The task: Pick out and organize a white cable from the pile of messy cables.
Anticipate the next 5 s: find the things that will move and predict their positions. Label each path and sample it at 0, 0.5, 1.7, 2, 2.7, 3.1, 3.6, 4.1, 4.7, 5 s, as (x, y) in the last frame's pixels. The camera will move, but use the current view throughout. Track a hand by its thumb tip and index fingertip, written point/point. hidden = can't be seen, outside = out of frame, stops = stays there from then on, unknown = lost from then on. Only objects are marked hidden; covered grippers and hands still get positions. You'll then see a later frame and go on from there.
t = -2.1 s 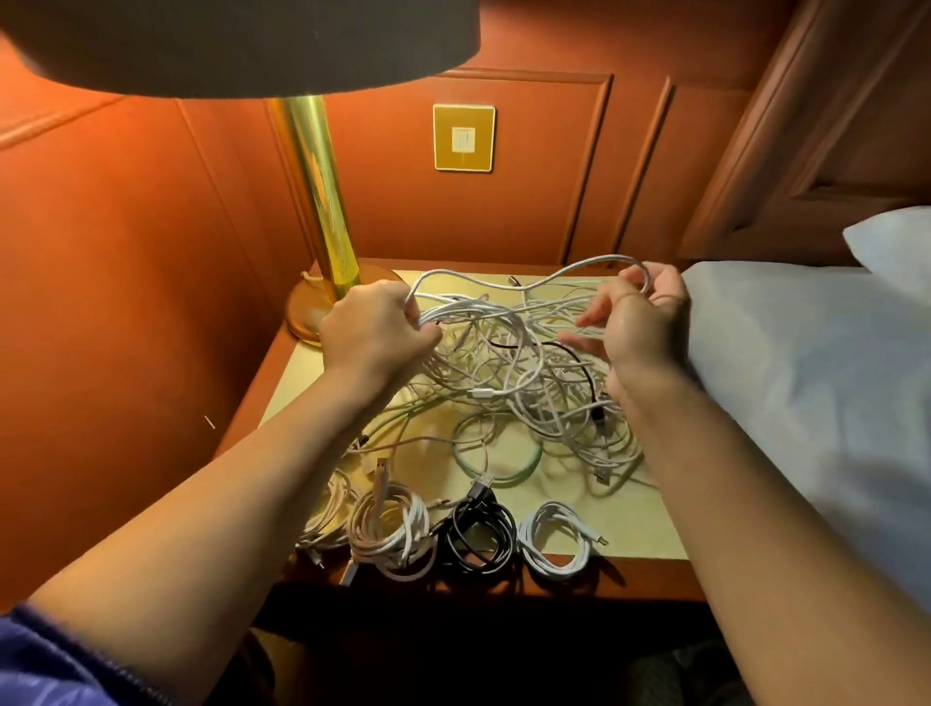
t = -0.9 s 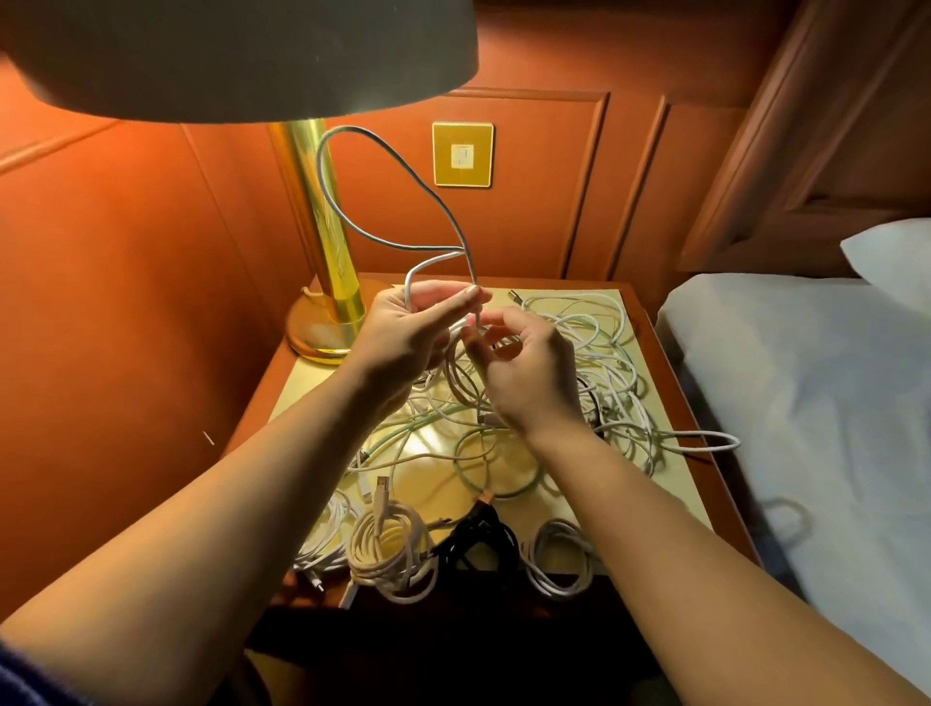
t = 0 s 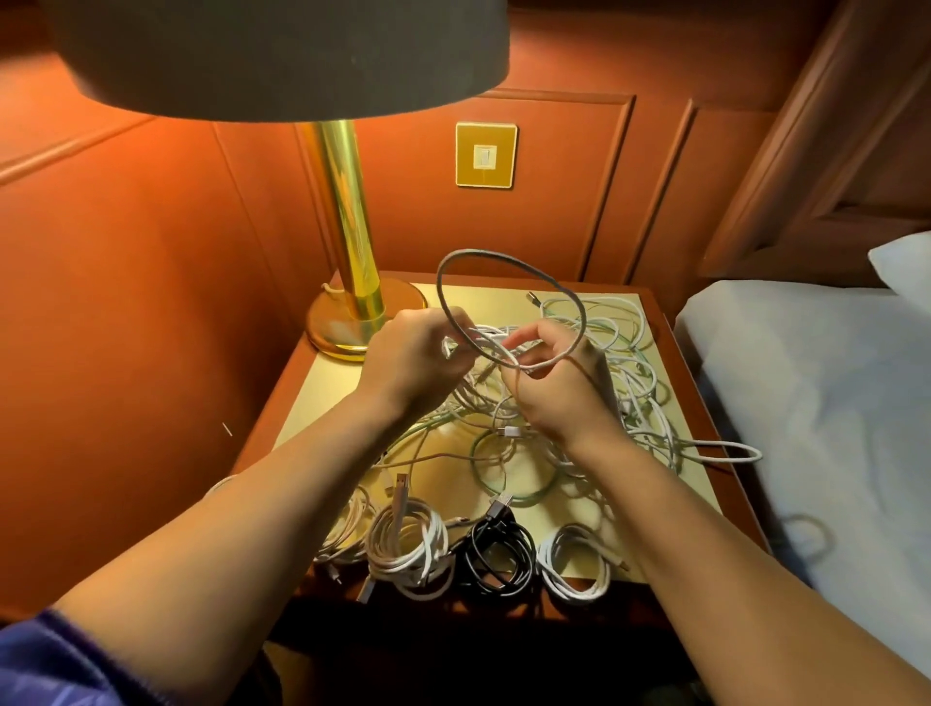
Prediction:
white charging cable: (509, 313) (501, 300) (559, 249) (602, 290) (516, 268) (522, 256) (521, 305) (529, 310) (550, 276) (566, 292)
left hand: (477, 347)/(477, 339) (463, 308)/(452, 311) (408, 237)/(417, 268) (518, 357)/(513, 338) (500, 281)/(494, 291) (496, 267)/(490, 274) (519, 322)/(517, 308) (525, 355)/(508, 328) (525, 357)/(502, 340) (514, 352)/(504, 340)
right hand: (507, 364)/(507, 350) (517, 366)/(505, 340) (557, 323)/(561, 313) (546, 304)/(552, 296) (501, 338)/(493, 317) (511, 350)/(497, 310) (510, 329)/(512, 323) (519, 323)/(520, 326) (530, 281)/(523, 300) (621, 259)/(607, 273)

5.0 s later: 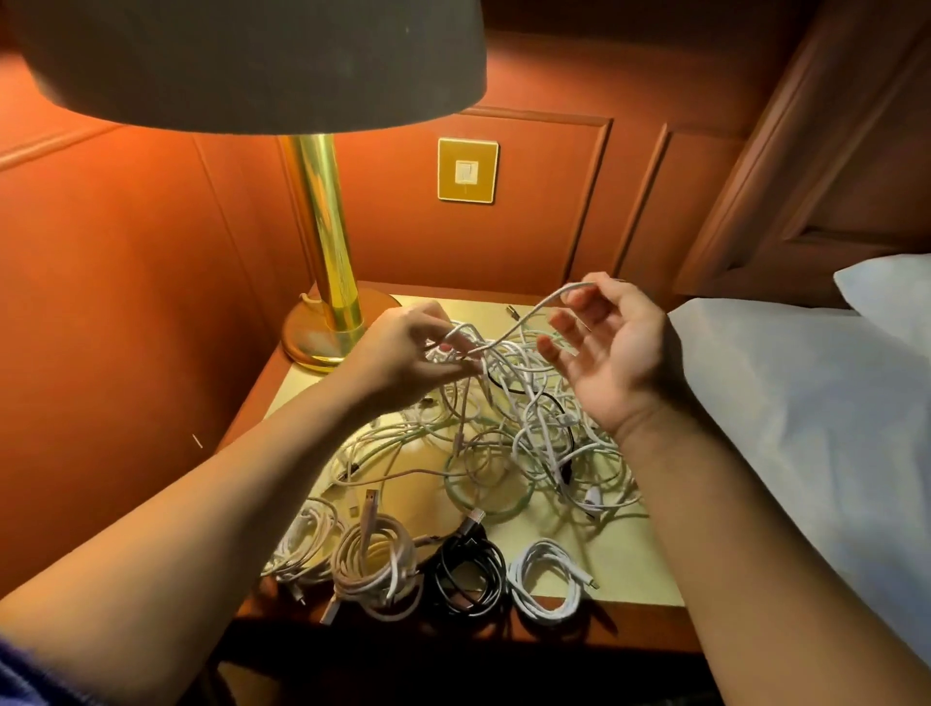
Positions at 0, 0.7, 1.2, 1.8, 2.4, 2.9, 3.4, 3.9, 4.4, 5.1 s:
white charging cable: (538, 309) (494, 237) (459, 234) (477, 335) outside outside outside outside outside outside
left hand: (487, 367)/(478, 355) (456, 232)/(471, 253) (384, 216)/(415, 231) (403, 424)/(429, 402) outside/(300, 699) outside outside outside (364, 631)/outside (436, 705)/outside
right hand: (591, 277)/(577, 291) (463, 346)/(477, 330) (514, 330)/(493, 337) (632, 248)/(583, 241) (601, 607)/(560, 610) outside outside (506, 675)/outside outside outside

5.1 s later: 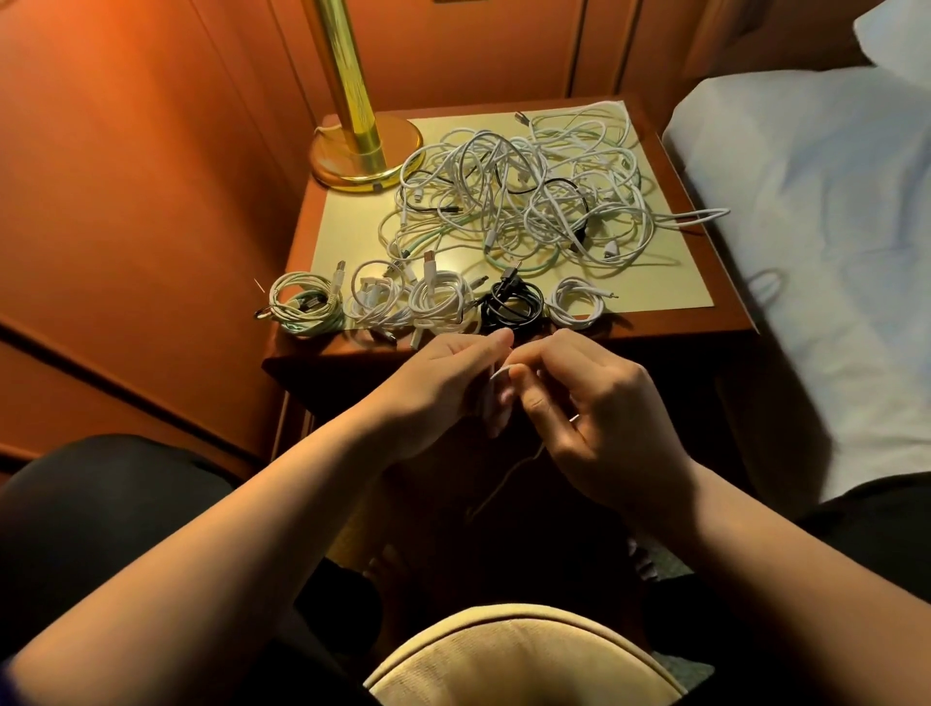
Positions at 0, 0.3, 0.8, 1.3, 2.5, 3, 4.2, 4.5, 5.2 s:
white charging cable: (506, 396) (511, 400) (528, 409) (509, 387) (490, 378) (504, 388) (507, 372) (513, 383) (502, 387)
left hand: (512, 333)/(522, 392) (517, 349)/(523, 395) (532, 355)/(549, 410) (495, 341)/(513, 362) (478, 317)/(514, 303) (516, 348)/(529, 403) (511, 360)/(518, 388) (532, 357)/(523, 408) (529, 328)/(510, 377)
right hand: (521, 369)/(514, 366) (515, 391)/(505, 377) (533, 352)/(512, 357) (510, 389)/(528, 430) (501, 409)/(528, 453) (527, 376)/(528, 386) (529, 381)/(536, 417) (552, 343)/(544, 353) (527, 354)/(527, 371)

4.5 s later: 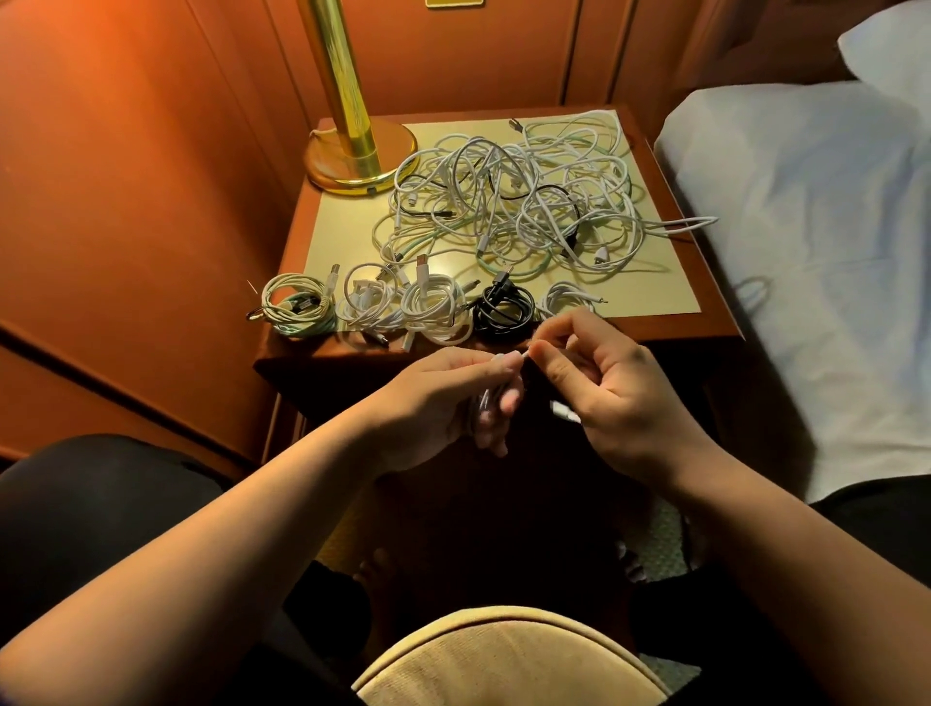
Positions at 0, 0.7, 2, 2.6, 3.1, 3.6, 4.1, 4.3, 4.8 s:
white charging cable: (502, 386) (491, 390) (473, 337) (490, 350) (497, 364) (494, 363) (465, 348) (463, 347) (483, 376)
left hand: (521, 360)/(511, 410) (517, 332)/(498, 379) (441, 289)/(425, 336) (458, 303)/(439, 348) (471, 314)/(458, 365) (469, 314)/(459, 359) (440, 283)/(428, 330) (439, 276)/(430, 326) (474, 305)/(469, 358)
right hand: (540, 347)/(533, 357) (515, 357)/(515, 374) (531, 352)/(571, 364) (541, 328)/(516, 353) (492, 377)/(470, 405) (491, 409)/(505, 383) (503, 471)/(525, 474) (503, 474)/(526, 478) (520, 345)/(498, 367)

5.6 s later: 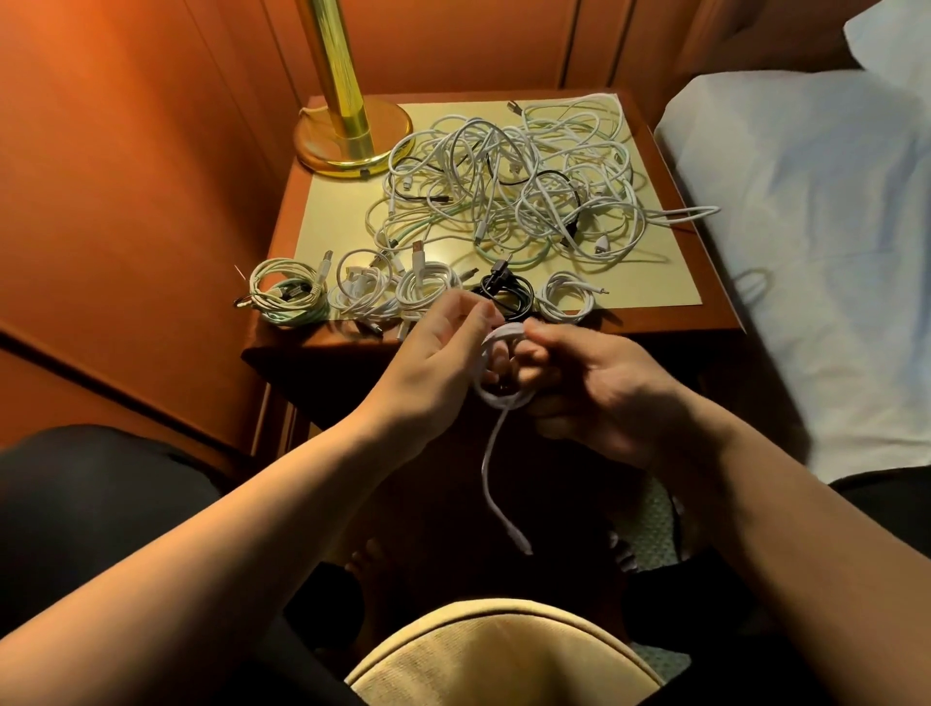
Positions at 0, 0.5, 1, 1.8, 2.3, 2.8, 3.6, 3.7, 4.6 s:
white charging cable: (503, 370) (550, 326) (558, 324) (554, 375) (528, 405) (540, 411) (548, 416) (543, 418) (526, 395)
left hand: (489, 306)/(495, 323) (503, 370)/(499, 449) (521, 370)/(532, 361) (488, 362)/(536, 342) (481, 359)/(475, 414) (508, 367)/(504, 386) (521, 397)/(541, 398) (523, 397)/(534, 398) (522, 387)/(516, 358)
right hand: (529, 320)/(548, 361) (591, 278)/(597, 316) (595, 282)/(603, 317) (559, 315)/(561, 358) (517, 352)/(525, 394) (525, 358)/(524, 398) (538, 363)/(538, 395) (532, 361)/(550, 408) (534, 346)/(539, 381)

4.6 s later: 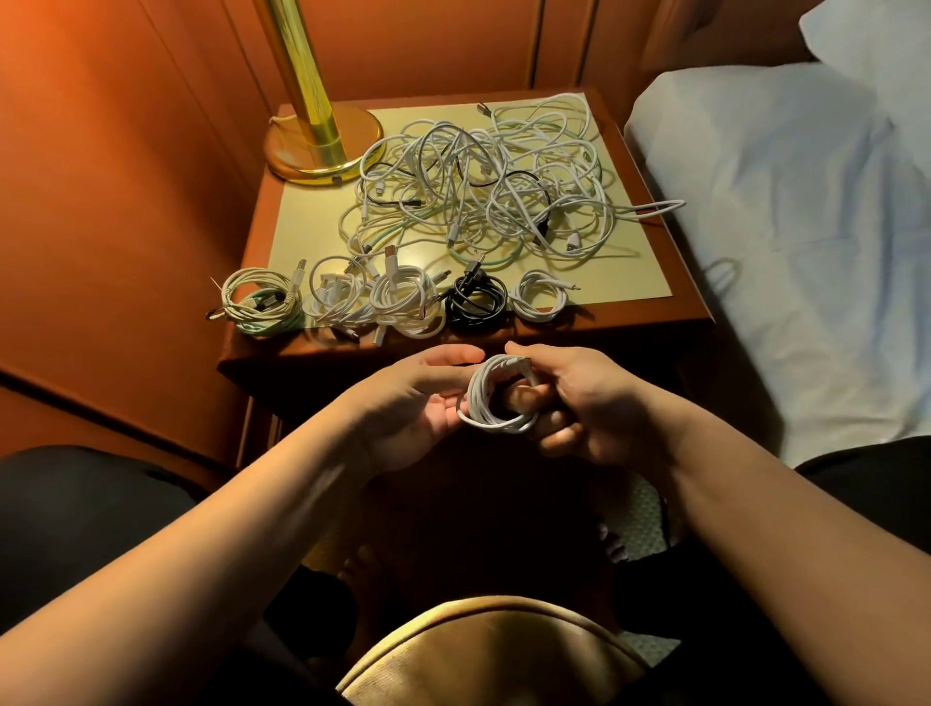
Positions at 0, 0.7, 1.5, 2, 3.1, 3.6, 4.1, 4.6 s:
white charging cable: (500, 393) (493, 419) (476, 416) (502, 387) (484, 392) (471, 353) (548, 289) (538, 286)
left hand: (496, 385)/(489, 358) (493, 394)/(514, 365) (493, 365)/(494, 346) (490, 396)/(490, 368) (482, 378)/(488, 354) (459, 317)/(466, 329) (491, 324)/(487, 286) (481, 318)/(476, 279)
right hand: (507, 345)/(512, 379) (508, 371)/(503, 398) (495, 379)/(479, 400) (499, 336)/(507, 385) (503, 353)/(495, 351) (496, 378)/(477, 355) (562, 313)/(539, 287) (538, 315)/(533, 270)

